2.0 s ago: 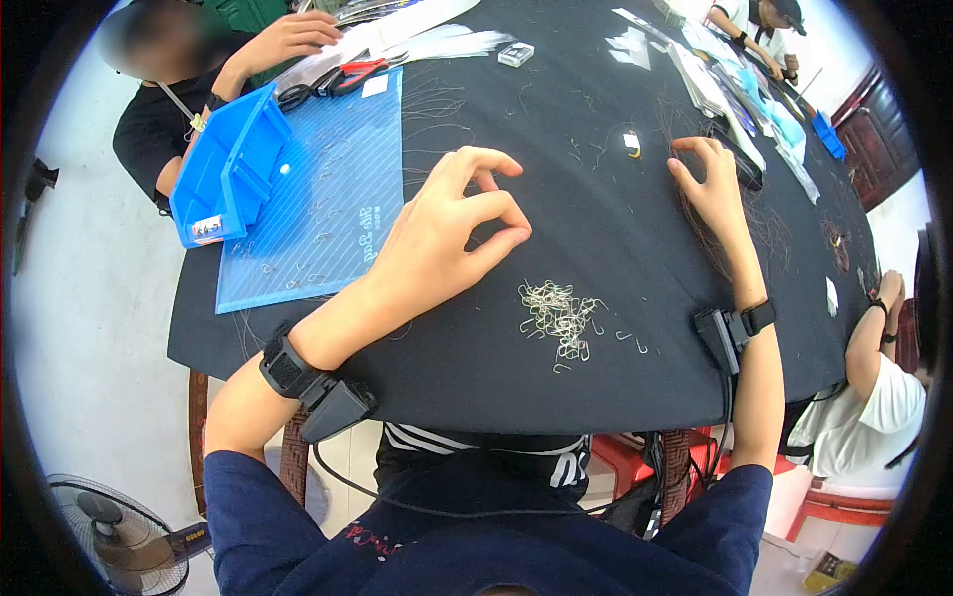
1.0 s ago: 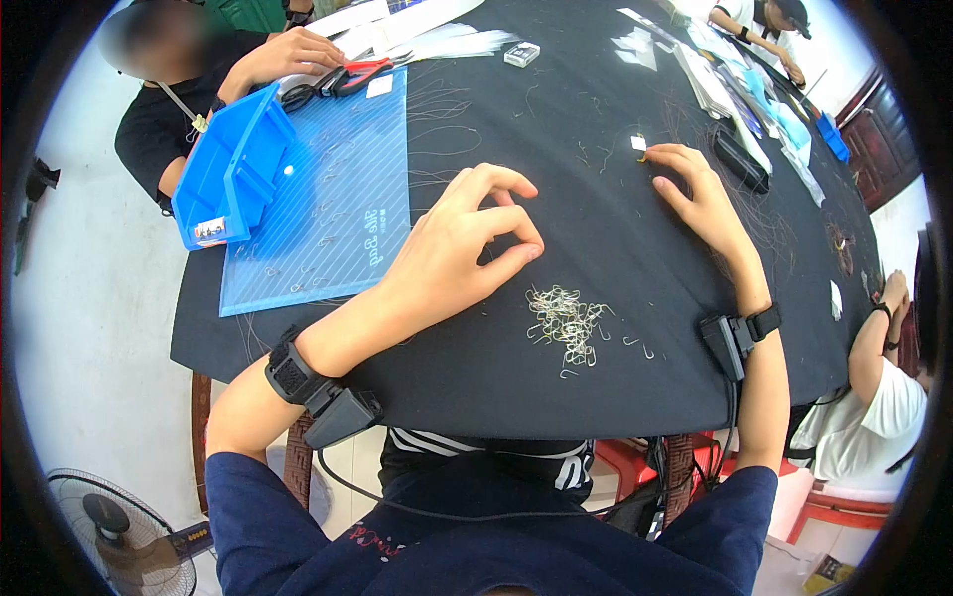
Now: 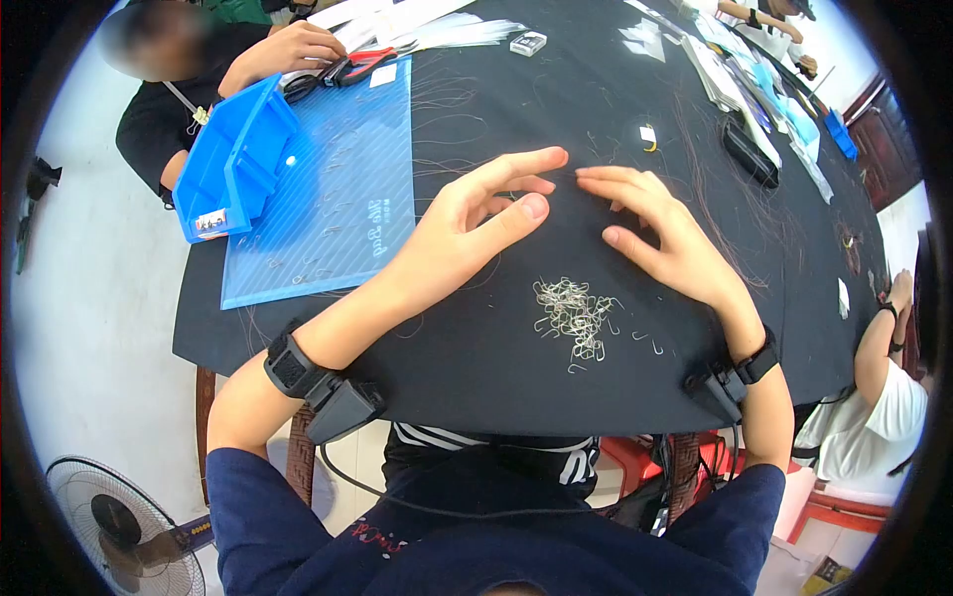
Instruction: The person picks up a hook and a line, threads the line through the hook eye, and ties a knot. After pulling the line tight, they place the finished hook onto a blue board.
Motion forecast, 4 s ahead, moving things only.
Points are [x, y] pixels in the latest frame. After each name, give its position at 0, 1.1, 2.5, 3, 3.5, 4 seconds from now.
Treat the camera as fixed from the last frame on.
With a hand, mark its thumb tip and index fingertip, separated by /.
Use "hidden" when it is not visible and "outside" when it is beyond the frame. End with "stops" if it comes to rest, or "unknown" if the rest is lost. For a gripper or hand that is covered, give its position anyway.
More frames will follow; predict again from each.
thin brown fishing line: hidden hidden [643, 265] [640, 295] [559, 170] [579, 137]
left hand: [547, 202]/[564, 154] [544, 209]/[564, 171] [563, 384]/[603, 378] [548, 411]/[578, 420] [502, 169]/[509, 142] [498, 172]/[527, 140]
right hand: [612, 236]/[591, 184] [613, 239]/[582, 187] [692, 144]/[673, 109] [709, 135]/[688, 107] [733, 141]/[718, 132] [738, 148]/[749, 116]

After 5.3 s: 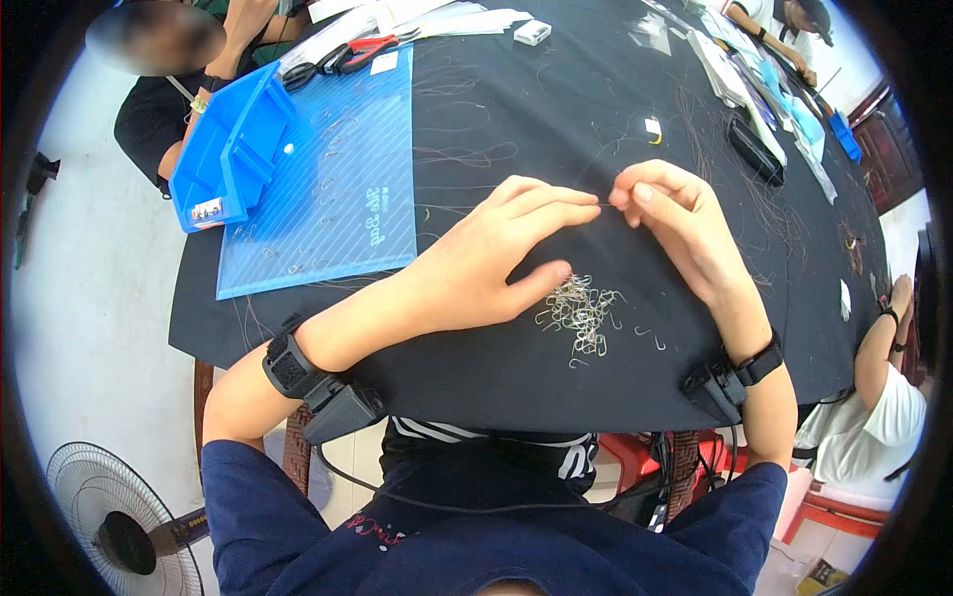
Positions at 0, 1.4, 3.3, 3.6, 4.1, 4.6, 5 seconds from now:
thin brown fishing line: [606, 204] [601, 152] hidden [599, 163] [603, 150] [618, 163] [615, 165]
small silver fishing hook: hidden [543, 249] [552, 255] [558, 255] [552, 249] [587, 245] [587, 243]
left hand: [558, 270]/[594, 217] [533, 241]/[530, 228] [536, 242]/[533, 239] [533, 256]/[551, 245] [529, 253]/[546, 239] [571, 247]/[574, 244] [576, 257]/[581, 250]
right hand: [639, 193]/[612, 180] [621, 208]/[601, 183] unknown

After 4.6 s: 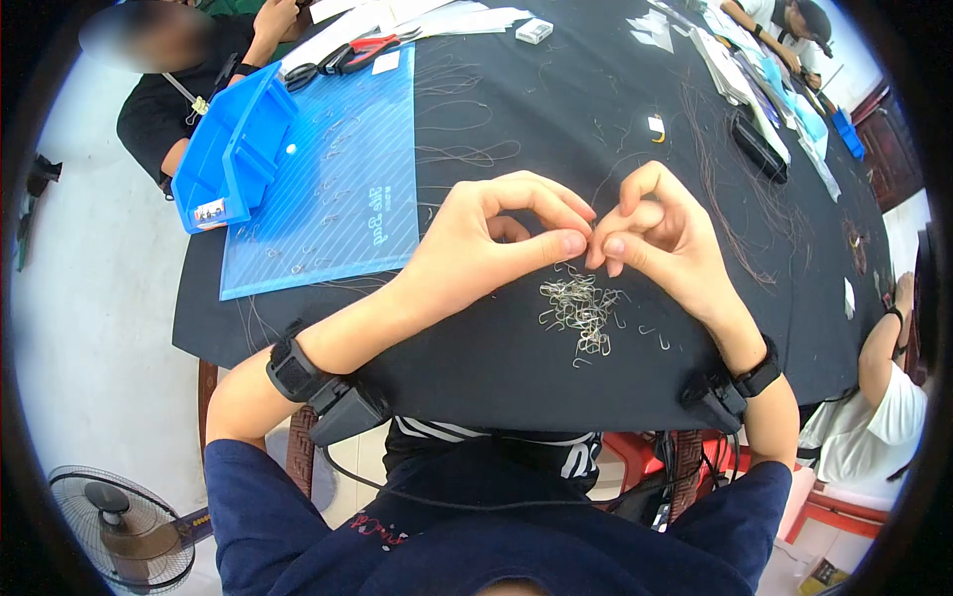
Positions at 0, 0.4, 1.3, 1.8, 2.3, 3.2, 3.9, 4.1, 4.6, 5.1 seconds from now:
thin brown fishing line: [621, 161] [618, 163] [602, 197] [600, 197] [603, 194] [617, 176] stops
left hand: [574, 245]/[577, 242] [579, 256]/[584, 248] [580, 240]/[584, 231] [579, 255]/[577, 252] [581, 255]/[578, 252] [577, 260]/[571, 257] [588, 275]/[566, 228] [578, 260]/[565, 227] [566, 236]/[568, 223] [580, 243]/[571, 222]
right hand: [610, 239]/[624, 211] [607, 239]/[629, 225] [608, 239]/[610, 207] [600, 242]/[601, 215] [600, 241]/[597, 218] [595, 249]/[597, 240] stops

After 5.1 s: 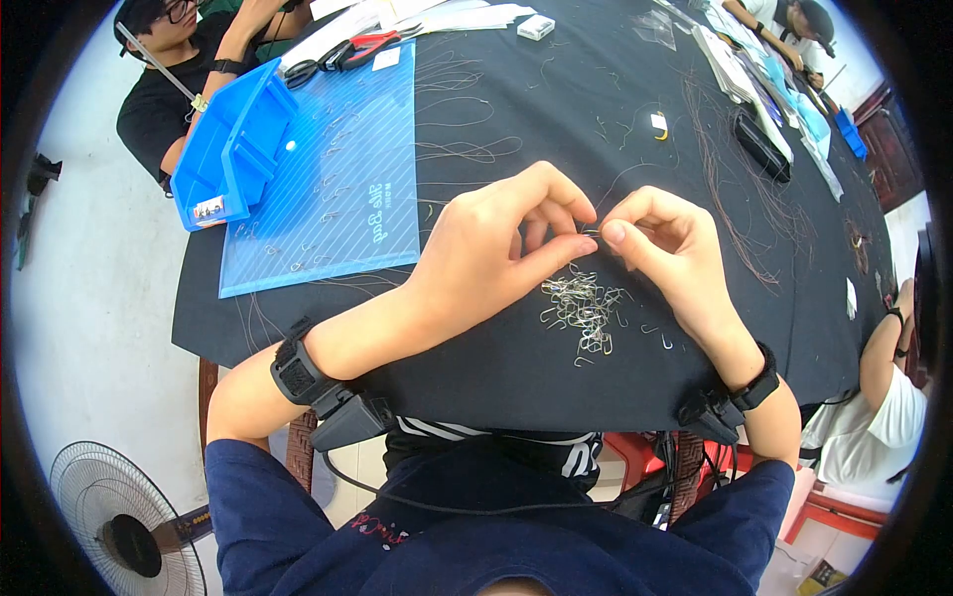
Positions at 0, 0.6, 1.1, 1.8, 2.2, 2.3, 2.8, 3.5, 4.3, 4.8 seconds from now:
thin brown fishing line: [621, 174] [626, 169] [624, 172] [622, 173] [625, 172] [625, 172] [622, 173] [634, 210] [658, 291] [653, 291]
small silver fishing hook: [588, 231] [590, 224] [595, 233] [602, 237] [599, 233] [599, 231] [593, 219] [618, 326] [532, 477] [582, 244]
left hand: [584, 240]/[574, 218] [566, 223]/[566, 215] [579, 233]/[574, 226] [590, 246]/[584, 237] [584, 240]/[581, 233] [583, 240]/[580, 231] [573, 227]/[572, 218] [597, 327]/[594, 320] [524, 465]/[524, 464] [563, 248]/[562, 245]
right hand: [606, 233]/[600, 232] [613, 219]/[605, 212] [607, 240]/[610, 225] [613, 243]/[617, 233] [613, 239]/[613, 229] [611, 238]/[614, 227] [622, 218]/[623, 208] [681, 149]/[653, 126] [746, 128]/[732, 120] [658, 177]/[644, 186]

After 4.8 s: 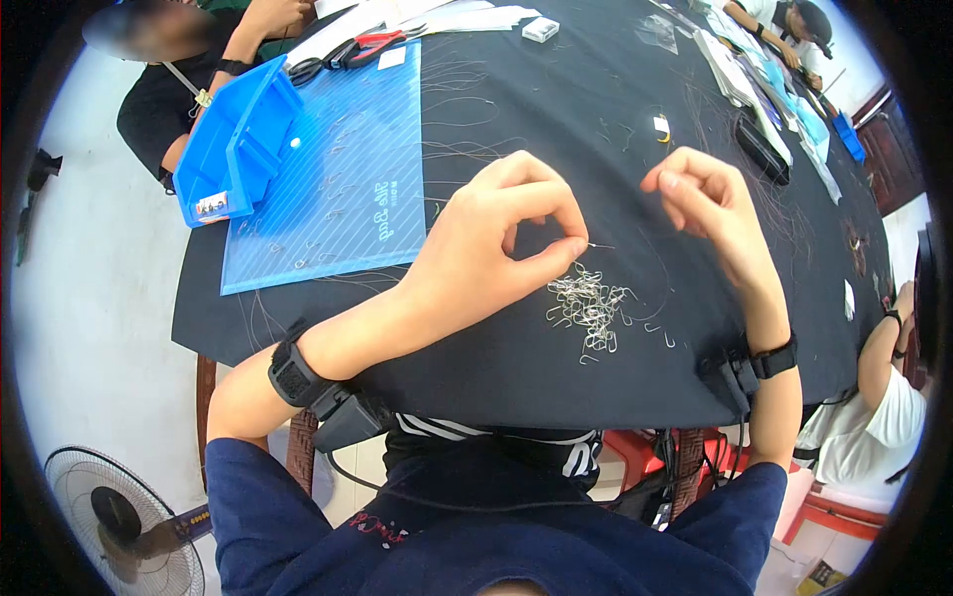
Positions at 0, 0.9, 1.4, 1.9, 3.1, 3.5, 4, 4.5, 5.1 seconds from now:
thin brown fishing line: [660, 291] [619, 263] [617, 267] [612, 252] [610, 258] [616, 285] [616, 269] [607, 251] [639, 307]
small silver fishing hook: [590, 244] [605, 260] [606, 265] [597, 253] [593, 260] [605, 291] [609, 271] [593, 247] [620, 304]
left hand: [571, 248]/[571, 245] [579, 261]/[580, 262] [575, 264]/[577, 270] [574, 256]/[571, 258] [567, 261]/[565, 265] [576, 292]/[572, 295] [580, 273]/[582, 275] [566, 251]/[569, 254] [585, 303]/[590, 301]
right hand: [663, 180]/[649, 188] [632, 291]/[626, 296] [628, 294]/[624, 298] [626, 294]/[621, 298] [628, 304]/[629, 307] [632, 266]/[628, 273] [608, 283]/[607, 284] [615, 309]/[614, 309] [613, 269]/[614, 269]

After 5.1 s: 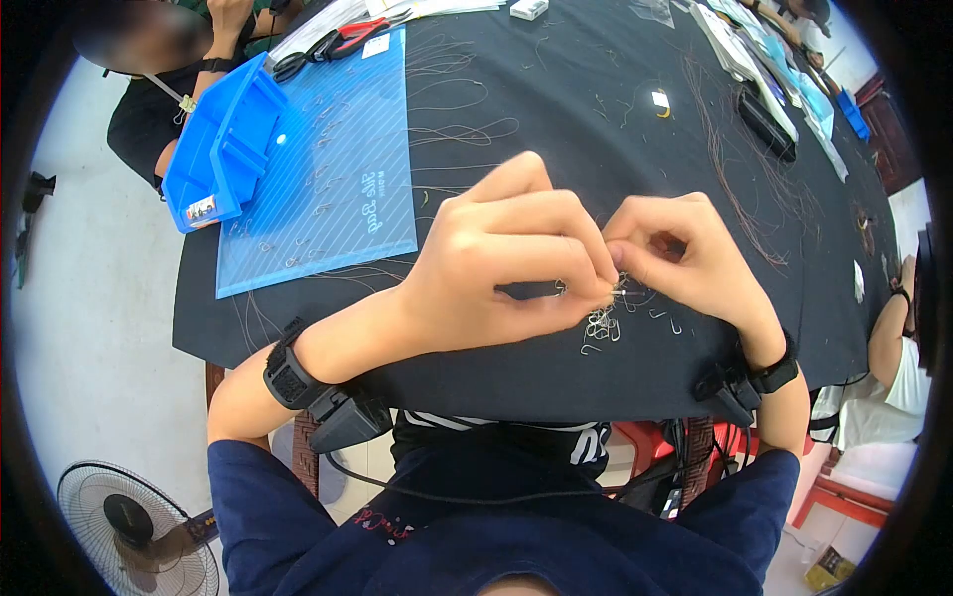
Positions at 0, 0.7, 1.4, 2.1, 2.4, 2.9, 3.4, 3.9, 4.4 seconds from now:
thin brown fishing line: [640, 294] [607, 242] [643, 295] [610, 247] [605, 244] [608, 253] [615, 271] [629, 267] [610, 254]
small silver fishing hook: [618, 292] [592, 246] [626, 295] [608, 237] [606, 230] [608, 237] [612, 271] [623, 267] [610, 237]
left hand: [581, 291]/[585, 289] [563, 249]/[563, 250] [587, 293]/[588, 292] [570, 247]/[579, 241] [563, 237]/[572, 231] [562, 248]/[577, 241] [578, 274]/[583, 270] [579, 269]/[590, 265] [563, 243]/[576, 234]
right hand: [611, 253]/[613, 253] [617, 288]/[614, 285] [613, 235]/[609, 232] [595, 286]/[599, 280] [593, 296]/[597, 285] [604, 303]/[607, 285] [626, 271]/[628, 261] [601, 271]/[606, 264] [600, 315]/[602, 306]

